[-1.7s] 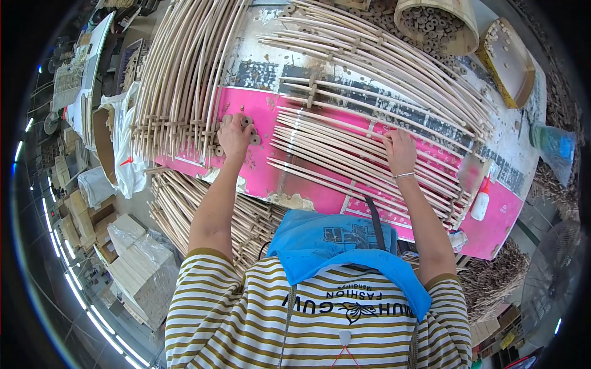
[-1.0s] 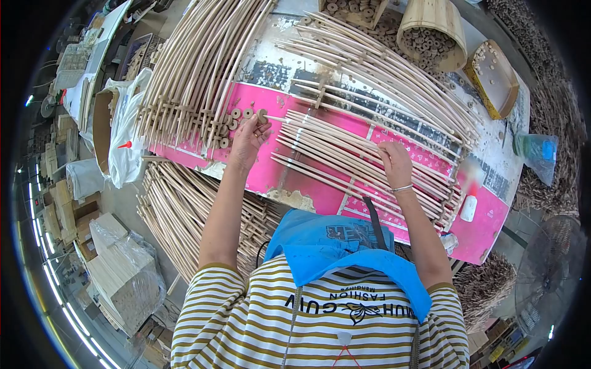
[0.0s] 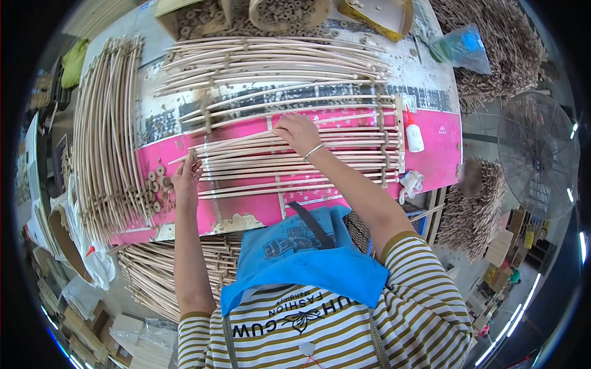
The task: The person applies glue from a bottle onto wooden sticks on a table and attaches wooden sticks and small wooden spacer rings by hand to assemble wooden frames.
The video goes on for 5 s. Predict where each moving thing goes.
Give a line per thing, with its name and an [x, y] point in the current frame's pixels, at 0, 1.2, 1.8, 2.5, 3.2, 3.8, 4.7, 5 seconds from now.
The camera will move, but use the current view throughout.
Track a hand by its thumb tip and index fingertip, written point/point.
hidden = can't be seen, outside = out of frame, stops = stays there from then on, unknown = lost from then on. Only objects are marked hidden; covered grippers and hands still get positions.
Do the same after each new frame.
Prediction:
long wooden stick: [282, 132] [270, 119] [261, 115] stops
small wooden spacer ring: [193, 154] [208, 138] stops
small wooden spacer ring: hidden hidden hidden [173, 186] [185, 156] [200, 150] [210, 149] [208, 148]
left hand: [188, 156]/[193, 154] [209, 144]/[205, 133] [173, 184]/[167, 175] [181, 189]/[175, 183] [185, 161]/[180, 159] [201, 156]/[196, 153] [211, 155]/[204, 150] [210, 154]/[202, 147]

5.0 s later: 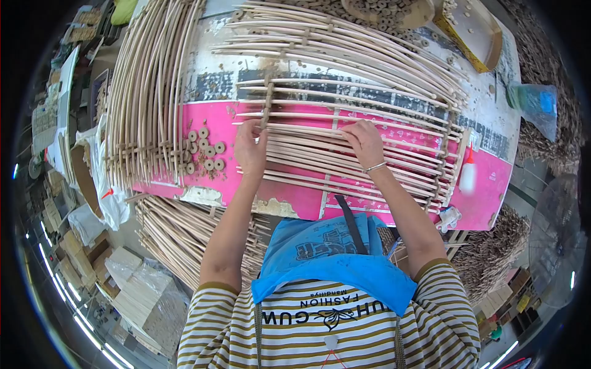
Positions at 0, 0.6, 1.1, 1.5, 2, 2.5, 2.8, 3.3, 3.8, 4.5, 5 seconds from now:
long wooden stick: [337, 131] [335, 114] stops
long wooden stick: hidden hidden hidden [341, 138] [339, 141] [337, 139] [338, 140] [339, 134] [340, 134] [339, 117] [339, 117]
small wooden spacer ring: hidden hidden hidden [214, 142] [231, 135] [248, 133] [253, 133] [261, 128] [263, 128] [266, 114] [266, 114]
left hand: [265, 132]/[258, 123] [225, 152]/[218, 142] [220, 157]/[212, 143] [223, 148]/[217, 138] [223, 137]/[230, 133] [241, 133]/[246, 133] [248, 132]/[251, 132] [256, 135]/[246, 128] [262, 135]/[258, 124] [229, 142]/[221, 131] [202, 162]/[194, 155]
right hand: [344, 134]/[346, 131] [347, 77]/[348, 74] [352, 105]/[354, 100] [350, 141]/[352, 137] [351, 145]/[354, 141] [349, 143]/[352, 140] [348, 142]/[353, 139] [348, 139]/[353, 135] [348, 137]/[351, 135] [369, 88]/[372, 85] [366, 86]/[369, 82]

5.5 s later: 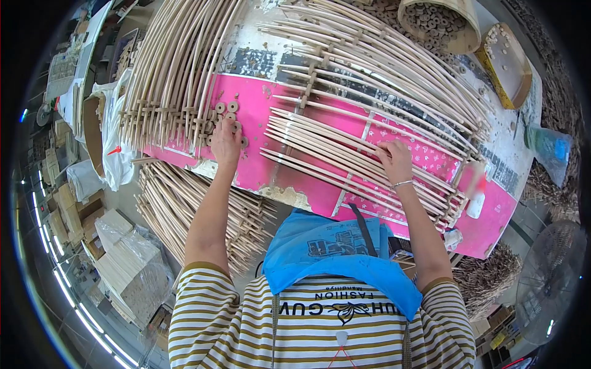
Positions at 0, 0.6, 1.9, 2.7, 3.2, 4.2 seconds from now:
long wooden stick: [368, 145] [367, 146] [365, 144] [371, 137] [368, 136] [372, 121]
small wooden spacer ring: [229, 120] [253, 125] [282, 118] [296, 114] [298, 114] [304, 102]
left hand: [240, 131]/[232, 122] [257, 127]/[253, 123] [278, 117]/[282, 118] [294, 121]/[295, 108] [300, 121]/[301, 108] [244, 129]/[239, 121]
right hand: [378, 151]/[382, 146] [377, 157]/[381, 152] [377, 150]/[382, 148] [382, 144]/[386, 141] [382, 142]/[385, 141] [402, 117]/[404, 114]

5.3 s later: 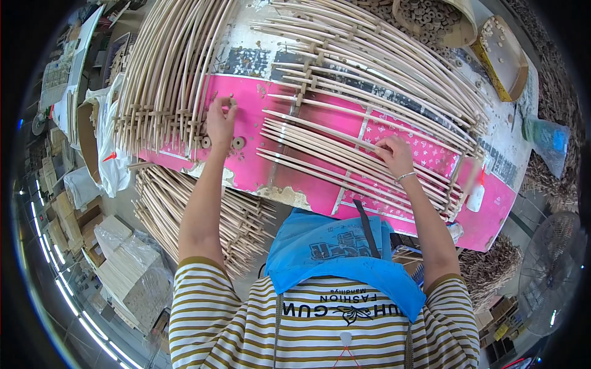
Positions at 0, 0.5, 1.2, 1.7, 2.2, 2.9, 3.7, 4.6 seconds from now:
long wooden stick: [365, 143] [364, 144] [362, 138] [365, 135] [367, 136] [376, 137] [374, 135] [373, 124]
small wooden spacer ring: [227, 103] [256, 113] [274, 113] [288, 112] [295, 113] [297, 114] [299, 114] [301, 101]
left hand: [235, 108]/[230, 101] [251, 113]/[254, 110] [270, 111]/[272, 111] [285, 110]/[285, 113] [290, 121]/[291, 107] [292, 120]/[296, 106] [293, 119]/[297, 106] [276, 128]/[270, 115]
right hand: [377, 151]/[379, 148] [378, 151]/[379, 147] [375, 145]/[378, 141] [375, 140]/[378, 139] [378, 141]/[381, 140] [379, 140]/[382, 138] [379, 138]/[381, 136] [387, 131]/[390, 130]

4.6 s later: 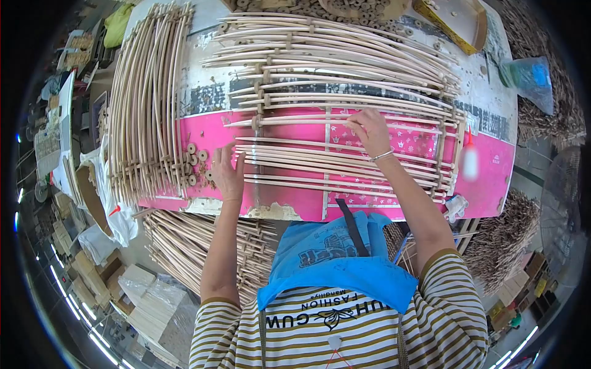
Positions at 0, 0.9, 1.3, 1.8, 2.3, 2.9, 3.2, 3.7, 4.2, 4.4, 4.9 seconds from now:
left hand: [243, 153]/[234, 143] [248, 175]/[241, 168] stops
right hand: [348, 125]/[352, 122] [348, 118]/[350, 114] [342, 113]/[344, 110] [339, 113]/[342, 106] unknown

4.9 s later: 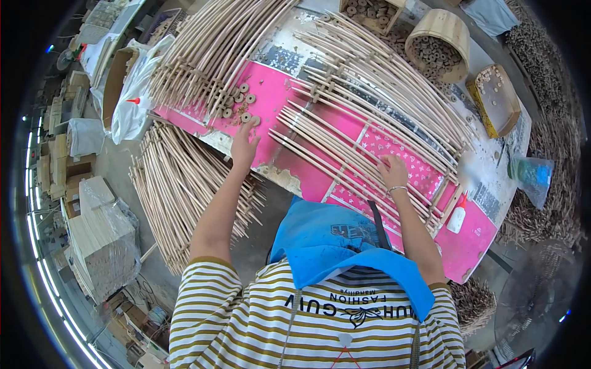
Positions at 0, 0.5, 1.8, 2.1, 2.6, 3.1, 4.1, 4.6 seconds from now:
long wooden stick: [362, 149] [362, 149] [368, 142] [374, 144] [383, 142] [375, 136] [364, 126] [367, 130]
small wooden spacer ring: [255, 121] [255, 117] [292, 106] [301, 106] [313, 104] [310, 107] stops
left hand: [259, 139]/[254, 123] [257, 124]/[253, 114] [289, 104]/[291, 107] [298, 104]/[301, 106] [297, 107]/[293, 103] [306, 110]/[307, 98] [305, 111]/[309, 100] [254, 135]/[248, 126]
right hand: [379, 166]/[383, 158] [377, 163]/[378, 160] [380, 155]/[383, 154] [377, 151]/[378, 150] [382, 146]/[384, 147] [381, 148]/[383, 148] [386, 144]/[389, 142] [373, 173]/[377, 165]

